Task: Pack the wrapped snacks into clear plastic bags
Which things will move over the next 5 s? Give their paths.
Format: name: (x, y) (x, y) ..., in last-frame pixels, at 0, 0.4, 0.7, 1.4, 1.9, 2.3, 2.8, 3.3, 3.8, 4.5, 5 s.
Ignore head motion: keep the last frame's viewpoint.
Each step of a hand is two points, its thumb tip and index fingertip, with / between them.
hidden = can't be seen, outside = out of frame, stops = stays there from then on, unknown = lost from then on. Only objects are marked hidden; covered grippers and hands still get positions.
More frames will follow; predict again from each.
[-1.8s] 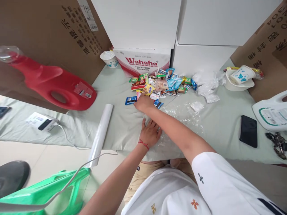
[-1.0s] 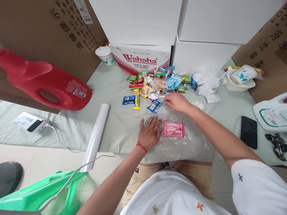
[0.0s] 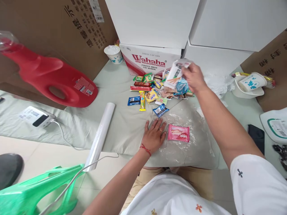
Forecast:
dark blue snack packet: (161, 110) (161, 110) (161, 110) (161, 110) (161, 110) (160, 110) (163, 104) (165, 109) (165, 109) (165, 109) (162, 110)
white spicy-strip snack packet: (175, 74) (192, 100) (175, 109) (175, 109) (175, 109) (176, 117) (176, 116) (177, 110) (178, 93) (172, 99) (175, 102)
white spicy-strip snack packet: (161, 101) (161, 101) (161, 101) (161, 101) (161, 101) (161, 93) (164, 97) (166, 100) stops
clear plastic wrap sheet: (185, 137) (186, 140) (185, 141) (184, 140) (186, 141) (184, 142) (185, 142) (185, 141) (185, 140) (184, 140) (182, 143)
yellow square snack packet: (152, 96) (152, 96) (152, 96) (152, 96) (152, 96) (150, 101) (159, 92) stops
light blue and tan snack pouch: (176, 90) (176, 90) (172, 90) (171, 91) (169, 94) (176, 87) (176, 87) (176, 87) (175, 87) (173, 88) (176, 87)
right hand: (178, 66)/(177, 66) (189, 91)/(187, 93) (168, 93)/(173, 83) (183, 75)/(181, 69) (168, 92)/(164, 88) (159, 107)/(155, 104) (165, 106)/(162, 103) (182, 106)/(184, 108) (180, 94)/(178, 94) (177, 91)/(173, 86) (162, 114)/(162, 108)

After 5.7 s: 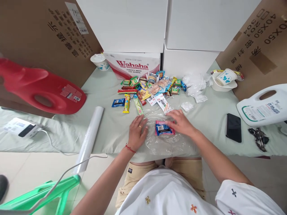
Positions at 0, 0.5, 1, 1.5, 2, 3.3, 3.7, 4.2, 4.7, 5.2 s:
clear plastic wrap sheet: (168, 136) (169, 134) (168, 137) (168, 136) (168, 136) (162, 132) (163, 130) (164, 128) (165, 125) (167, 124)
left hand: (146, 126)/(148, 119) (141, 121)/(145, 117) (150, 146)/(154, 137) (148, 122)/(149, 114) (153, 128)/(157, 128) (158, 137)/(161, 131) (155, 128)/(155, 134) (163, 135)/(160, 139) (150, 132)/(158, 125) (153, 133)/(163, 126)
right hand: (165, 123)/(164, 115) (166, 117)/(163, 110) (170, 133)/(163, 124) (170, 109)/(170, 96) (181, 123)/(179, 124) (169, 123)/(168, 124) (169, 120)/(168, 120) (166, 118)/(165, 119) (171, 111)/(170, 108) (172, 111)/(174, 110)

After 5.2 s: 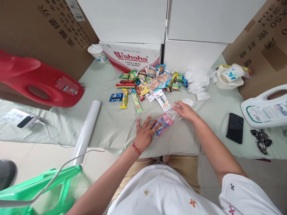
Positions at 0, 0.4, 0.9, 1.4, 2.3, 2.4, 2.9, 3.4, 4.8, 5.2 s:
pink wafer packet: (163, 122) (159, 128) (158, 122) (157, 124) (158, 123) (158, 123) (157, 122) (157, 121) (156, 129) (162, 144)
dark blue snack packet: (161, 127) (158, 131) (155, 127) (155, 129) (157, 127) (156, 127) (157, 127) (158, 126) (156, 131) (162, 139)
clear plastic wrap sheet: (165, 121) (158, 129) (155, 131) (155, 130) (156, 125) (157, 125) (158, 125) (158, 123) (156, 127) (162, 137)
left hand: (150, 130)/(161, 123) (151, 130)/(162, 125) (147, 134)/(143, 127) (156, 136)/(153, 142) (150, 137)/(151, 126) (147, 135)/(146, 123) (154, 124)/(156, 125) (152, 122)/(150, 119) (155, 122)/(154, 129) (161, 128)/(162, 139)
right hand: (171, 108)/(173, 107) (162, 119)/(158, 120) (152, 132)/(149, 124) (156, 134)/(151, 124) (161, 132)/(159, 131) (162, 131)/(160, 132) (158, 134)/(159, 128) (162, 123)/(164, 120) (161, 138)/(155, 126) (170, 143)/(164, 132)

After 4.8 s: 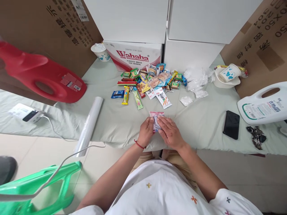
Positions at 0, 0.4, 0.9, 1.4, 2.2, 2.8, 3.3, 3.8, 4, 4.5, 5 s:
pink wafer packet: (157, 119) (161, 133) (173, 123) (235, 69) (239, 71) stops
dark blue snack packet: (156, 125) (162, 132) hidden hidden hidden hidden hidden hidden hidden hidden hidden
clear plastic wrap sheet: (157, 122) (162, 131) (173, 123) (235, 69) hidden hidden hidden hidden hidden hidden hidden
clear plastic wrap sheet: (186, 101) (186, 101) (186, 101) (186, 101) (166, 121) (164, 129) (168, 128) (163, 131) (166, 131) (166, 131) (169, 130)
left hand: (155, 117)/(154, 124) (161, 123)/(162, 134) (177, 127)/(175, 125) (158, 128)/(155, 127) (169, 128)/(167, 127) (165, 128)/(161, 132) (160, 129)/(156, 135) (164, 127)/(159, 135) (158, 125)/(156, 129) (154, 122)/(149, 124) (161, 125)/(159, 127)
right hand: (161, 131)/(155, 121) (169, 137)/(164, 126) (177, 130)/(175, 124) (243, 67)/(236, 70) (170, 123)/(172, 126) (167, 132)/(168, 134) (185, 120)/(183, 122) (170, 132)/(164, 134) (182, 129)/(180, 128) (177, 132)/(177, 134) (180, 129)/(179, 129)

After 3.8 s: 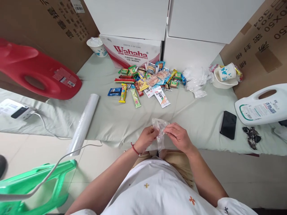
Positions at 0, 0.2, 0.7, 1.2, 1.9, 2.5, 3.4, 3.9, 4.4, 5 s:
white spicy-strip snack packet: (161, 97) (161, 97) (161, 97) (161, 97) (161, 97) (161, 97) (161, 97) (161, 97) (158, 93) (166, 117)
clear plastic wrap sheet: (160, 130) (164, 130) (164, 130) (166, 129) (158, 128) (159, 129) (164, 130) (167, 130) (169, 131) (162, 133)
left hand: (161, 127)/(157, 134) (155, 125)/(153, 129) (151, 121)/(146, 123) (159, 125)/(156, 126) (139, 132)/(135, 124) (147, 140)/(152, 139) (140, 138)/(146, 140) (160, 125)/(164, 123) (159, 126)/(159, 116) (148, 120)/(150, 112)
right hand: (167, 132)/(162, 133) (180, 128)/(177, 128) (175, 131)/(174, 133) (178, 129)/(176, 129) (167, 129)/(163, 129) (163, 130)/(162, 130) (176, 113)/(177, 114) (173, 111)/(174, 112) (154, 98)/(160, 93) (164, 118)/(163, 119)

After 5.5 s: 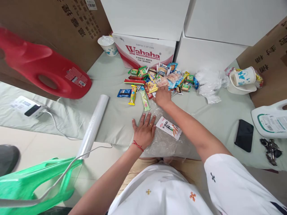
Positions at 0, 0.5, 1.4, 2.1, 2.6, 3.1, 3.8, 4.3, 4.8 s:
white spicy-strip snack packet: (169, 128) (169, 128) (161, 129) (166, 132) (166, 132) (165, 132) (169, 133) (160, 130) (159, 131)
white spicy-strip snack packet: (156, 98) (171, 116) (161, 127) (166, 130) (166, 130) (165, 130) (169, 132) (160, 129) (159, 130)
clear plastic wrap sheet: (164, 140) (170, 140) (169, 130) (167, 136) (165, 139) (165, 133) (172, 133) (161, 130) (157, 131)
left hand: (155, 126)/(157, 116) (154, 125)/(156, 115) (151, 124)/(152, 114) (150, 116)/(161, 104) (142, 148)/(155, 141) (148, 133)/(152, 135) (159, 129)/(172, 130) (154, 128)/(162, 122) (151, 128)/(148, 130)
right hand: (153, 97)/(160, 89) (177, 125)/(177, 117) (164, 136)/(166, 127) (172, 120)/(167, 118) (171, 164)/(170, 148) (182, 133)/(179, 137) (183, 133)/(185, 132) (167, 127)/(165, 125) (162, 133)/(162, 125)

